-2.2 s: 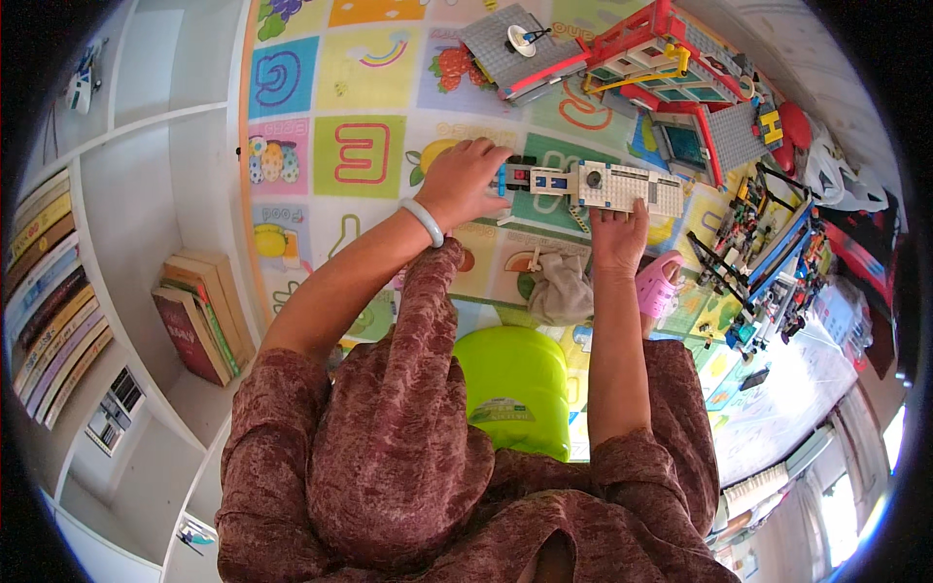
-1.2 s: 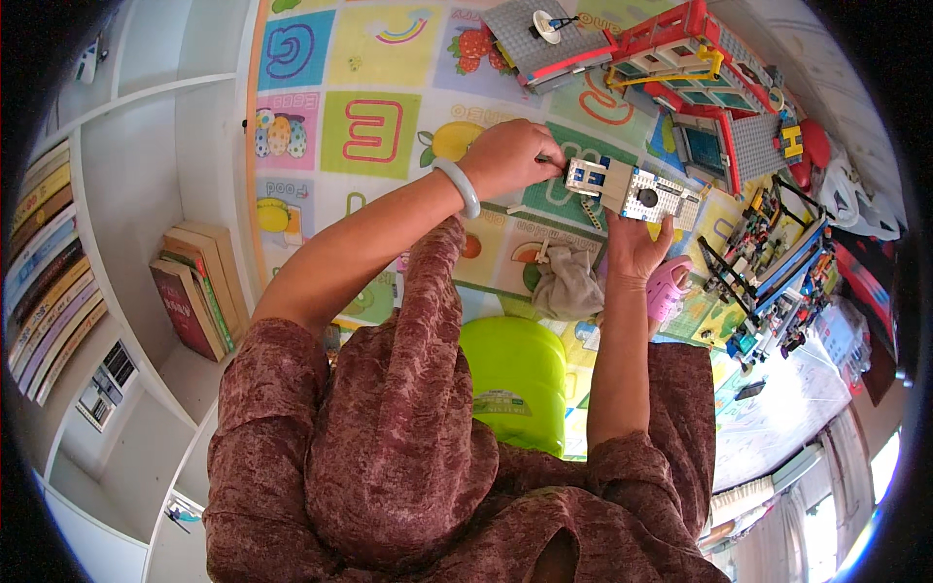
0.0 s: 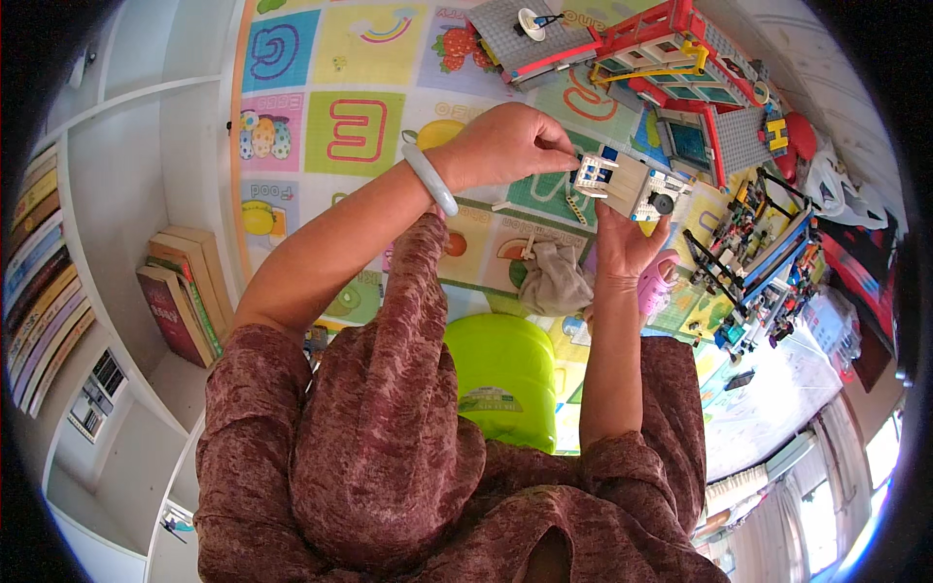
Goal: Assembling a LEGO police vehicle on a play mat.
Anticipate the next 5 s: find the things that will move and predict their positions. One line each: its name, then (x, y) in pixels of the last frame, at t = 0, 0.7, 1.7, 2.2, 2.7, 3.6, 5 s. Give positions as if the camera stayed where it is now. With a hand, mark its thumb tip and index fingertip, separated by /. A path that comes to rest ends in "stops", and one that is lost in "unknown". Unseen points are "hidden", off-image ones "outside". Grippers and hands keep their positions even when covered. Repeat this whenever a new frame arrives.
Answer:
white LEGO police trailer: (633, 185) (628, 175) (610, 177) (616, 180) (603, 174) (599, 176) (596, 182)
left hand: (569, 168)/(562, 160) (545, 152)/(540, 146) (515, 145)/(518, 144) (522, 135)/(521, 136) (506, 136)/(516, 140) (512, 151)/(517, 146) (512, 150)/(515, 145)
right hand: (669, 215)/(649, 178) (666, 204)/(643, 176) (640, 199)/(629, 180) (645, 205)/(633, 184) (632, 195)/(621, 177) (624, 194)/(613, 177) (613, 199)/(609, 188)

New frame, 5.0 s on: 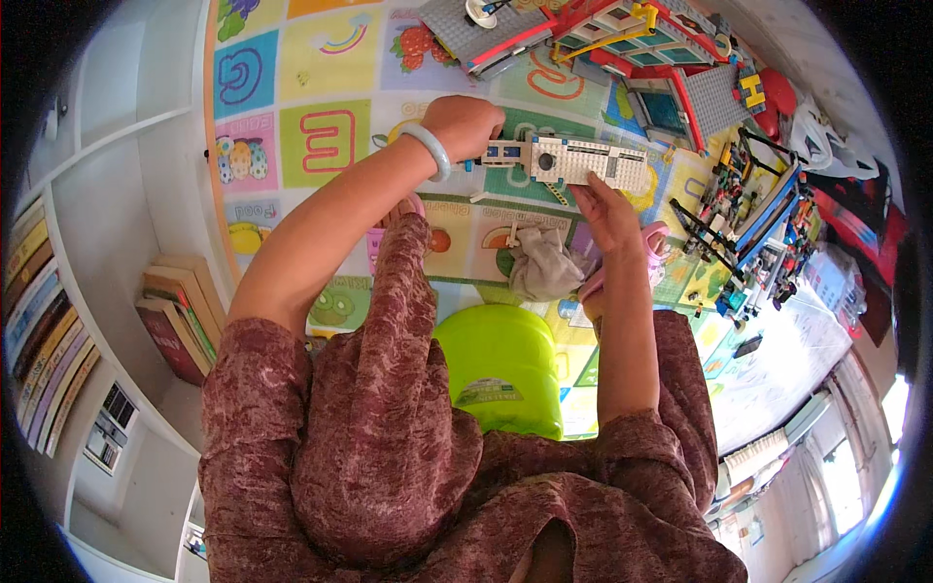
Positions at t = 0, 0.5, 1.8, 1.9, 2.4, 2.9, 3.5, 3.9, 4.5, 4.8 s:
white LEGO police trailer: (571, 162) (571, 161) (577, 163) (580, 163) (592, 163) (592, 162) (589, 163) stops
blue and white LEGO truck cab with black chassis: (468, 163) (468, 163) (467, 158) (473, 153) (467, 154) (464, 155) (483, 150) (487, 152) (493, 154) (494, 153)
left hand: (482, 140)/(485, 135) (480, 142)/(483, 135) (474, 145)/(476, 132) (479, 170)/(480, 136) (458, 169)/(477, 135) (454, 168)/(478, 135) (489, 172)/(487, 130) (490, 145)/(495, 126) (484, 151)/(487, 129) (487, 153)/(488, 129)
right hand: (591, 176)/(587, 166) (591, 178)/(588, 171) (514, 158)/(514, 159) (516, 160)/(517, 161) (535, 157)/(535, 159) (530, 159)/(530, 161) (526, 155)/(525, 157) (522, 157)/(523, 159) stops

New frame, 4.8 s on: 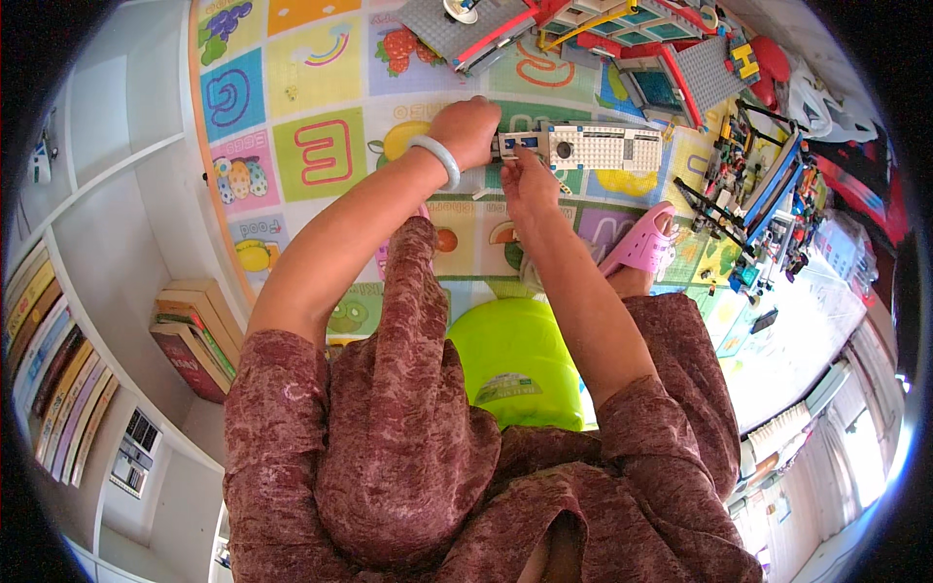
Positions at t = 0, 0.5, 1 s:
blue and white LEGO truck cab with black chassis: (491, 147) (460, 156) (459, 159)
left hand: (485, 147)/(484, 123) (478, 148)/(456, 124) (479, 150)/(475, 129)

